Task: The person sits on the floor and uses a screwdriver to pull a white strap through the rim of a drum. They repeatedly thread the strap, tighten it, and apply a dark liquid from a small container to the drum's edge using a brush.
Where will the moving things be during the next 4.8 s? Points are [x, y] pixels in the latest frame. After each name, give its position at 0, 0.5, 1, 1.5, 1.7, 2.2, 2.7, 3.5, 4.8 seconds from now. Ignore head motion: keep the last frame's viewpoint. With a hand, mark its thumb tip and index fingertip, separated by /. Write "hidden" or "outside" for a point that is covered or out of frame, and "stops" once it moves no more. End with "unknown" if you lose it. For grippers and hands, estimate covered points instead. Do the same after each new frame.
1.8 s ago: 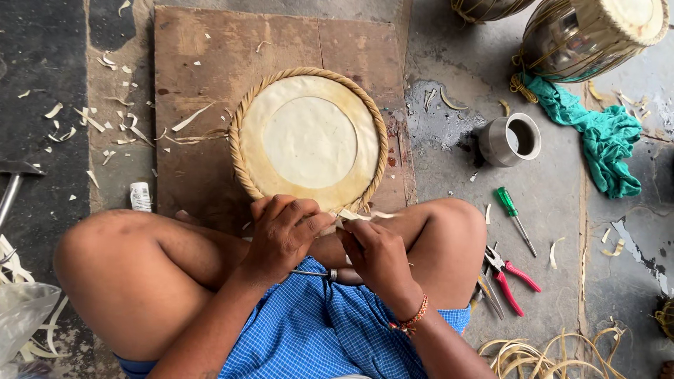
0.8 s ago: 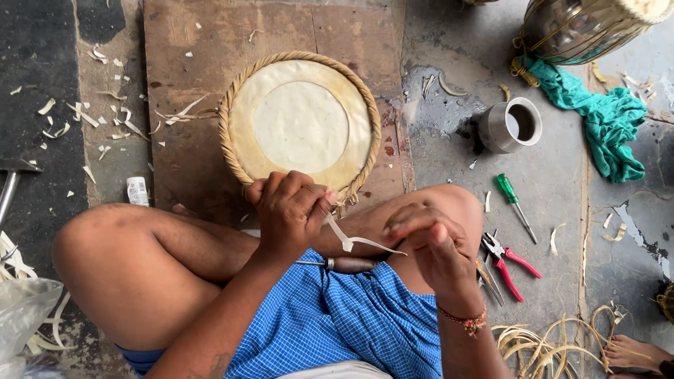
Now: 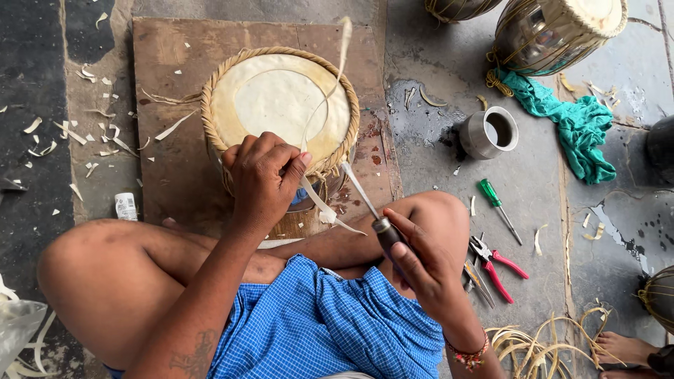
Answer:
drum with braided rim and cream head: [281, 121] [275, 108] [266, 103] [271, 111] [282, 122] [290, 141] [305, 136] [291, 131] [291, 127]
wooden-handled screwdriver-like awl: [383, 227] [369, 221] [348, 226] [326, 222] [334, 255] [334, 255] [334, 255] [325, 242] [324, 245]
white lacing strap: [329, 95] [342, 95] [351, 98] [355, 122] [355, 216] [352, 235] [340, 219] [296, 174] [299, 166]
left hand: [311, 154]/[301, 157] [309, 155]/[300, 159] [305, 154]/[296, 158] [306, 171]/[299, 170] [307, 189]/[308, 178] [308, 196]/[306, 186] [358, 250]/[348, 242] [303, 177]/[294, 178] [317, 186]/[304, 192]
right hand: [395, 247]/[388, 215] [379, 234]/[371, 202] [347, 236]/[350, 205] [313, 250]/[326, 199] [357, 209]/[340, 201] [381, 269]/[366, 266] [363, 261]/[352, 233] [323, 269]/[329, 223] [315, 269]/[326, 227]

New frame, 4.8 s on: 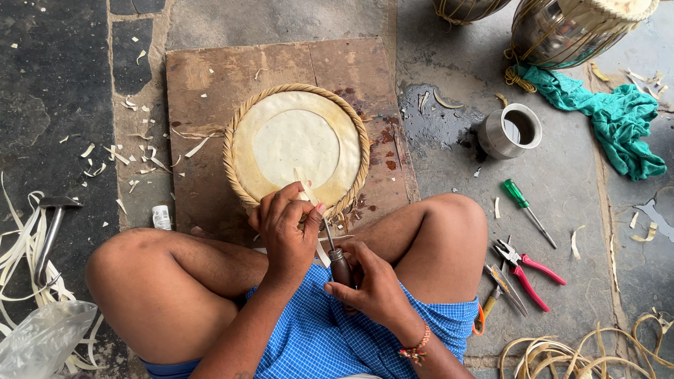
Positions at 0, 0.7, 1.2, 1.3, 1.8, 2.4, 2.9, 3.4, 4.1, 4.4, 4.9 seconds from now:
wooden-handled screwdriver-like awl: [339, 263] [368, 309] [344, 282] [344, 282] [344, 282] [344, 282] [344, 282] [358, 283] [381, 284] [573, 165] [550, 124]
white lacing strap: [306, 189] [317, 188] [323, 189] [326, 196] [355, 256] [351, 236] [346, 228] [340, 241] [350, 270] stops
left hand: [326, 207]/[315, 213] [327, 214]/[322, 208] [325, 223]/[328, 207] [324, 220]/[326, 206] [328, 227]/[325, 225] [322, 221]/[327, 207] [323, 225]/[325, 203] [321, 226]/[323, 208] [319, 225]/[318, 200] [311, 215]/[310, 197] [335, 353]/[329, 345]
right hand: [327, 287]/[339, 246] [392, 313]/[371, 296] [344, 226]/[352, 234] [327, 233]/[335, 242] [369, 259]/[381, 256] [366, 258]/[376, 260] [356, 245]/[374, 222] [325, 249]/[341, 254] [403, 303]/[398, 273] [578, 180]/[596, 164] [552, 128]/[569, 116]

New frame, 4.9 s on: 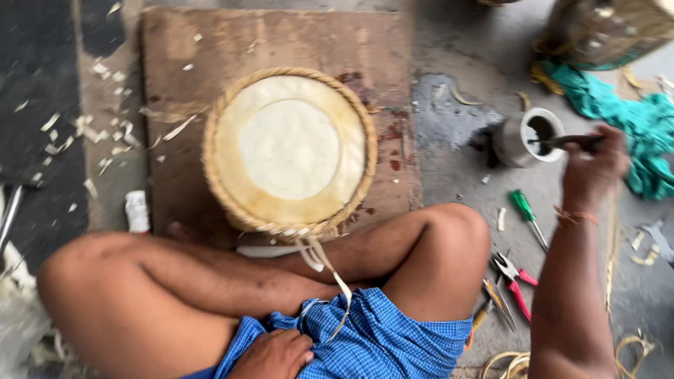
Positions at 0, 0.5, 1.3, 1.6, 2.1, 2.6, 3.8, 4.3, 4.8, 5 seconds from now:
drum with braided rim and cream head: [290, 153] [297, 159] [297, 162] [296, 162] [298, 159] [293, 165] [289, 156] [282, 119] [275, 125] [286, 131]
wooden-handled screwdriver-like awl: [569, 141] [504, 155] [279, 126] [252, 117] [244, 124] [235, 132] [262, 153] [275, 142] [287, 131] [292, 127]
left hand: [311, 359]/[305, 348] [274, 217]/[272, 210] [267, 183]/[272, 164] [260, 179]/[266, 162] [256, 176]/[260, 165] [258, 184]/[262, 168] [251, 182]/[256, 173] [256, 113]/[254, 112] [241, 118]/[246, 120] [246, 150]/[253, 146]
right hand: [569, 143]/[591, 135] [527, 120]/[535, 109] [335, 77]/[310, 94] [310, 67]/[291, 74] [237, 110]/[245, 128] [222, 78]/[217, 106] [255, 92]/[256, 115] unknown

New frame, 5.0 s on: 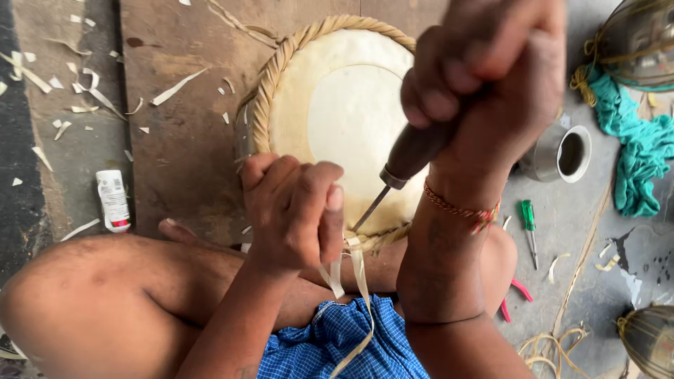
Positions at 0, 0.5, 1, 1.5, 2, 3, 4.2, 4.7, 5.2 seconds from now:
drum with braided rim and cream head: [353, 137] [351, 139] [347, 148] [356, 150] [353, 178] [346, 190] stops
wooden-handled screwdriver-like awl: [409, 158] [388, 179] [375, 165] [425, 192] [384, 268] [389, 238] stops
white lacing strap: [334, 279] [334, 279] [334, 279] [334, 279] [334, 279] [334, 279] [323, 378] [327, 370] [313, 367]
left hand: [335, 188]/[337, 175] [346, 184]/[346, 173] [341, 183]/[343, 177] [345, 213]/[348, 200] [337, 248]/[340, 230] [317, 318]/[311, 311] [316, 319]/[329, 303] [327, 318]/[332, 316] [330, 322]/[328, 313]
right hand: [511, 28]/[474, 76] [437, 23]/[416, 84] [391, 31]/[387, 84] [494, 130]/[479, 147] [422, 195]/[396, 187] [349, 377]/[358, 353] [342, 338]/[334, 334] [324, 353]/[311, 350] [339, 311]/[338, 301]

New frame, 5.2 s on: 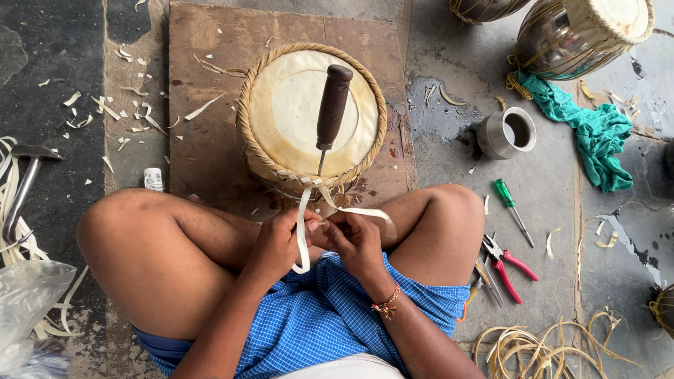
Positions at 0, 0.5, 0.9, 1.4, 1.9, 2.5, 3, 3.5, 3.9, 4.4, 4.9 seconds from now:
drum with braided rim and cream head: [313, 119] [313, 119] [313, 119] [313, 119] [313, 119] [314, 108] [298, 105] [310, 106] [314, 117] [307, 104] [307, 101]
wooden-handled screwdriver-like awl: [331, 116] [331, 116] [331, 116] [331, 116] [331, 116] [331, 114] [325, 98] [365, 223] [350, 234] stops
white lacing strap: [302, 247] [302, 248] [308, 244] [309, 243] [307, 238] [307, 235] [302, 229] [318, 203] [321, 193] [336, 91] [383, 120]
left hand: [316, 222]/[315, 220] [317, 220]/[318, 218] [311, 211]/[310, 208] [307, 197]/[304, 195] [312, 199]/[308, 193] [313, 189]/[301, 183] [315, 185]/[325, 162] [306, 177]/[316, 156] [309, 188]/[312, 168] [307, 186]/[308, 164] [310, 176]/[306, 161]
right hand: [325, 224]/[326, 222] [330, 221]/[328, 220] [328, 218]/[328, 217] [322, 224]/[321, 227] [336, 231]/[335, 223] [328, 71]/[330, 53] [345, 16]/[341, 5] [329, 250]/[306, 232] [324, 181]/[332, 153] [367, 118]/[350, 107] [313, 152]/[317, 148]

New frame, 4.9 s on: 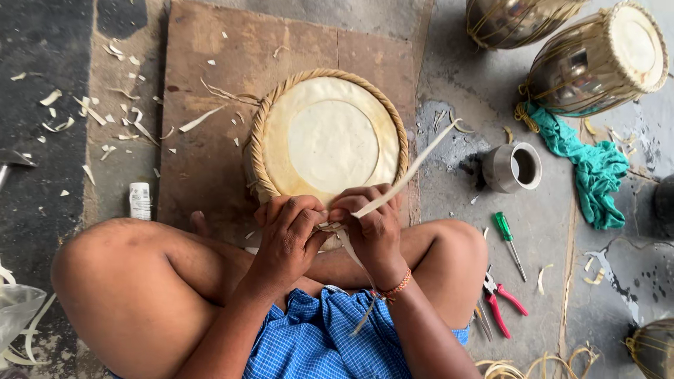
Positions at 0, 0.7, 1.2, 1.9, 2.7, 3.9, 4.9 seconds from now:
drum with braided rim and cream head: [329, 147] [330, 160] [330, 167] [326, 165] [338, 162] [323, 149] [337, 154]
wooden-handled screwdriver-like awl: [371, 308] [371, 308] [459, 253] [564, 186] hidden [346, 148] [336, 180]
white lacing strap: [409, 174] [332, 161] [337, 153] [338, 151] [359, 137] stops
left hand: [326, 231]/[325, 217] [341, 222]/[338, 218] [342, 218]/[330, 219] [333, 186]/[320, 185] [335, 195]/[327, 180] [321, 200]/[323, 190] [323, 197]/[324, 192]
right hand: [333, 207]/[338, 204] [404, 184]/[400, 179] [362, 211]/[367, 204] [521, 190]/[537, 181] unknown

